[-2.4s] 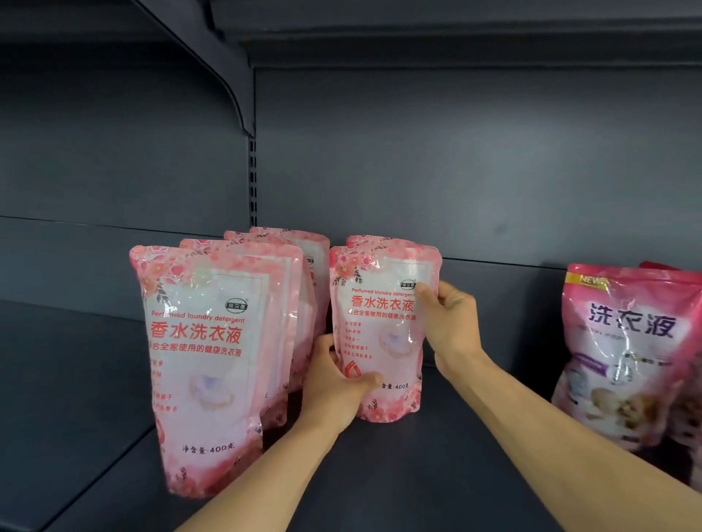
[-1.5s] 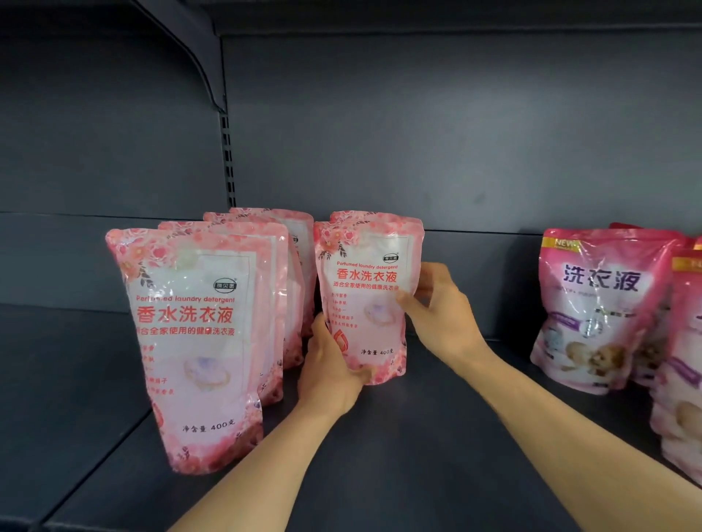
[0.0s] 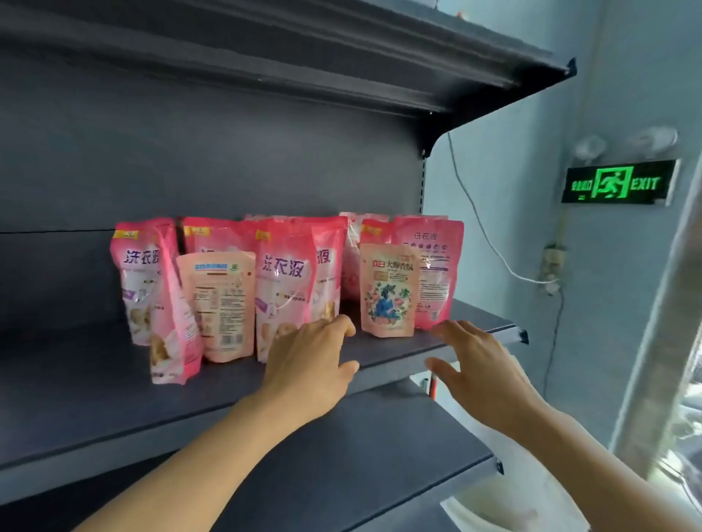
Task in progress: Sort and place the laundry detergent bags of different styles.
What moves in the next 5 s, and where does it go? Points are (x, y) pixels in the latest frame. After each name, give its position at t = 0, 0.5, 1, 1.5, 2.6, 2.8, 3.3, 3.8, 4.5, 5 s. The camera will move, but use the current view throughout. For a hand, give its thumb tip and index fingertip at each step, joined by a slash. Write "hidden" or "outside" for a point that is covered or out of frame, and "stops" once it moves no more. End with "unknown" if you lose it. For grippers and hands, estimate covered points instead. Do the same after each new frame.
light pink floral detergent pouch: (422, 218) (422, 218) (422, 218) (428, 252) (520, 240) (508, 239) (503, 238) (490, 226) (487, 231) (488, 241)
light pink floral detergent pouch: (353, 252) (353, 252) (353, 252) (353, 252) (353, 252) (354, 252) (354, 252) (355, 252) (400, 259) (398, 262)
left hand: (362, 351)/(359, 320) (411, 265)/(413, 238) (442, 211)/(433, 199) (456, 206)/(446, 211) (544, 268)/(507, 252) (535, 264)/(498, 249) (527, 259)/(487, 247) (509, 245)/(484, 227) (510, 250)/(473, 237) (514, 261)/(473, 245)
right hand: (425, 353)/(425, 324) (462, 273)/(466, 253) (461, 225)/(467, 205) (432, 226)/(428, 230) (516, 196)/(506, 196) (503, 193)/(490, 194) (459, 205)/(454, 207) (388, 231)/(383, 231) (423, 226)/(419, 232) (420, 264)/(417, 258)

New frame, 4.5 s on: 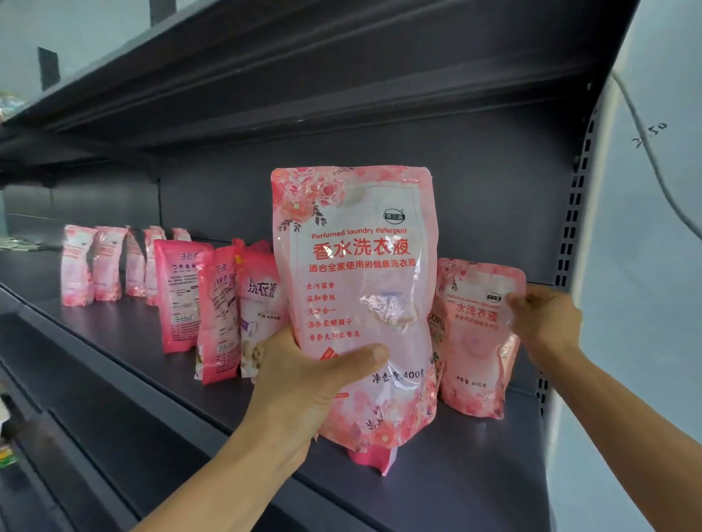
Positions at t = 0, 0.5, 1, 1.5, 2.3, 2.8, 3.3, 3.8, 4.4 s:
light pink floral detergent pouch: (360, 307) (351, 329) (367, 360) (314, 386) outside outside outside outside (4, 259)
light pink floral detergent pouch: (478, 338) (484, 344) (515, 364) (601, 413) (42, 407) (97, 311) (103, 287) (81, 275) (122, 269)
left hand: (392, 370)/(369, 314) (384, 400)/(363, 331) (420, 457)/(372, 350) (342, 489)/(333, 379) outside outside (3, 311)/(15, 293) outside/(8, 276) outside/(30, 273)
right hand: (511, 290)/(505, 299) (471, 355)/(480, 344) (510, 360)/(510, 355) (585, 408)/(568, 400) (50, 403)/(45, 390) (87, 310)/(95, 303) (102, 287)/(108, 283) (90, 273)/(93, 275) (125, 263)/(131, 267)

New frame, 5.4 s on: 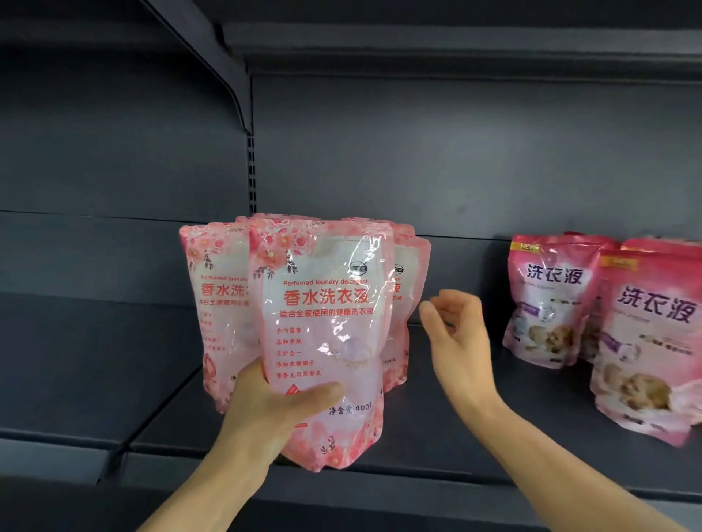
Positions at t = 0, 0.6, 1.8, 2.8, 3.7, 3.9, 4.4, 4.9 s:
light pink floral detergent pouch: (322, 340) (379, 334) (375, 327) (397, 352) (397, 352) (397, 352) hidden hidden
hot pink baby-print detergent pouch: (649, 342) (649, 342) (649, 342) (649, 342) outside outside outside outside
left hand: (351, 416)/(326, 352) (383, 390)/(376, 355) (381, 405)/(320, 323) outside/(687, 327) outside/(675, 315) outside/(624, 309) outside/(666, 339) outside
right hand: (426, 303)/(434, 295) (423, 308)/(420, 320) (404, 351)/(422, 318) outside outside outside outside outside

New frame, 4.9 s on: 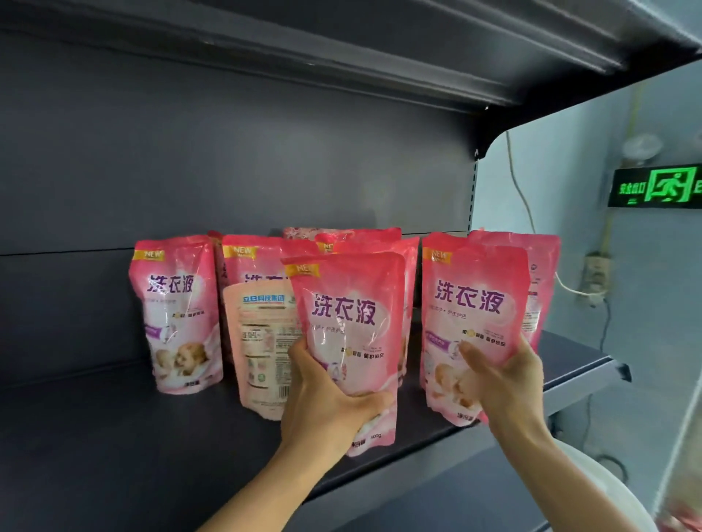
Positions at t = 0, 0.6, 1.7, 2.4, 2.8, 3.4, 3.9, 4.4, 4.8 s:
light pink floral detergent pouch: (313, 235) (313, 235) (313, 235) (313, 235) (313, 235) (300, 289) (305, 292) (293, 311) (222, 331)
hot pink baby-print detergent pouch: (353, 349) (409, 321) (398, 299) stops
hot pink baby-print detergent pouch: (472, 331) (471, 313) stops
small peach detergent pouch: (263, 347) (263, 347) (282, 351) (320, 357) (358, 359) stops
hot pink baby-print detergent pouch: (261, 269) (261, 269) (278, 274) (321, 268) (357, 268) (357, 278) (358, 281) (357, 277) (348, 278)
left hand: (387, 400)/(327, 353) (452, 357)/(371, 319) (279, 388)/(234, 321) (308, 382)/(293, 305) (348, 383)/(336, 320) (302, 242)/(315, 221) (299, 245)/(298, 243) (283, 242)/(279, 244) (209, 252)/(208, 263)
right hand: (457, 347)/(472, 321) (453, 327)/(469, 307) (299, 339)/(325, 272) (335, 296)/(341, 308) (374, 298)/(379, 297) (351, 266)/(352, 235) (366, 258)/(351, 236) (371, 254)/(352, 241) (298, 231)/(298, 194)

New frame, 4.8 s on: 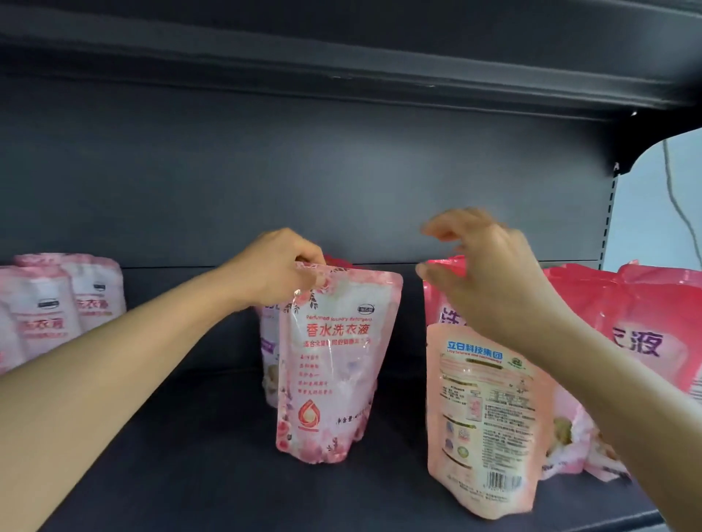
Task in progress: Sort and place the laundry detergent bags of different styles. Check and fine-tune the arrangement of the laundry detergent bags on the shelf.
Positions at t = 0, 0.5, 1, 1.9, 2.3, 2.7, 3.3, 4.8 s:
light pink floral detergent pouch: (335, 360) (326, 360) (246, 384) (133, 400) (130, 401) (119, 404) (100, 414) (100, 414)
hot pink baby-print detergent pouch: (270, 346) (270, 346) (270, 346) (270, 346) (270, 346) (270, 346) (270, 346) (280, 329)
left hand: (325, 277)/(324, 288) (333, 440)/(297, 376) (268, 491)/(199, 402) (129, 530)/(72, 427) (134, 526)/(70, 431) (127, 523)/(50, 422) (203, 531)/(187, 441) (304, 370)/(245, 336)
right hand: (420, 261)/(420, 221) (328, 277)/(341, 291) (244, 276)/(253, 295) (161, 394)/(156, 377) (166, 411)/(157, 412) (158, 424)/(160, 410) (298, 409)/(303, 383) (348, 304)/(375, 285)

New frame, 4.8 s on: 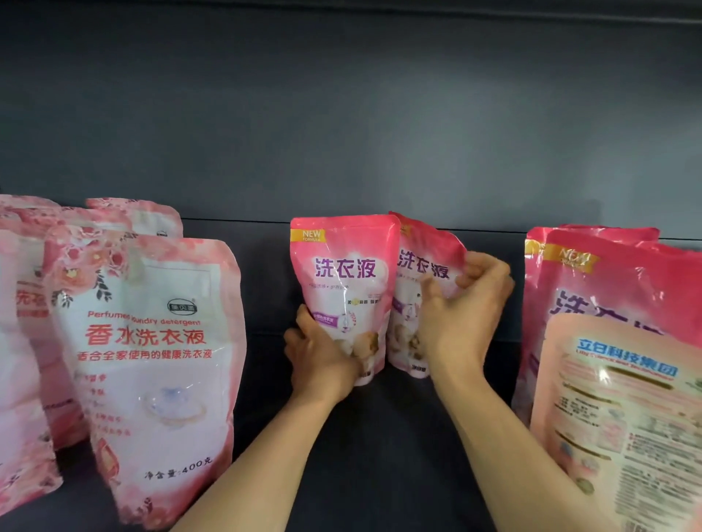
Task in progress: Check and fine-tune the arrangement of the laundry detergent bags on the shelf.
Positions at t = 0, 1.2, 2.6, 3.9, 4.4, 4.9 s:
small peach detergent pouch: (625, 428) (625, 428) (625, 428) (625, 428) (625, 428) (619, 446)
hot pink baby-print detergent pouch: (343, 296) (350, 279) (347, 217) stops
hot pink baby-print detergent pouch: (422, 296) (447, 299) (364, 306) (357, 304) (346, 308) (346, 308)
left hand: (367, 344)/(304, 300) (363, 328)/(320, 291) (388, 378)/(327, 320) (370, 372)/(310, 311) (465, 430)/(415, 324) (597, 524)/(582, 421)
right hand: (427, 275)/(464, 255) (476, 272)/(461, 293) (403, 273)/(393, 296) (403, 273)/(397, 290) (580, 352)/(604, 320) (682, 472)/(678, 462)

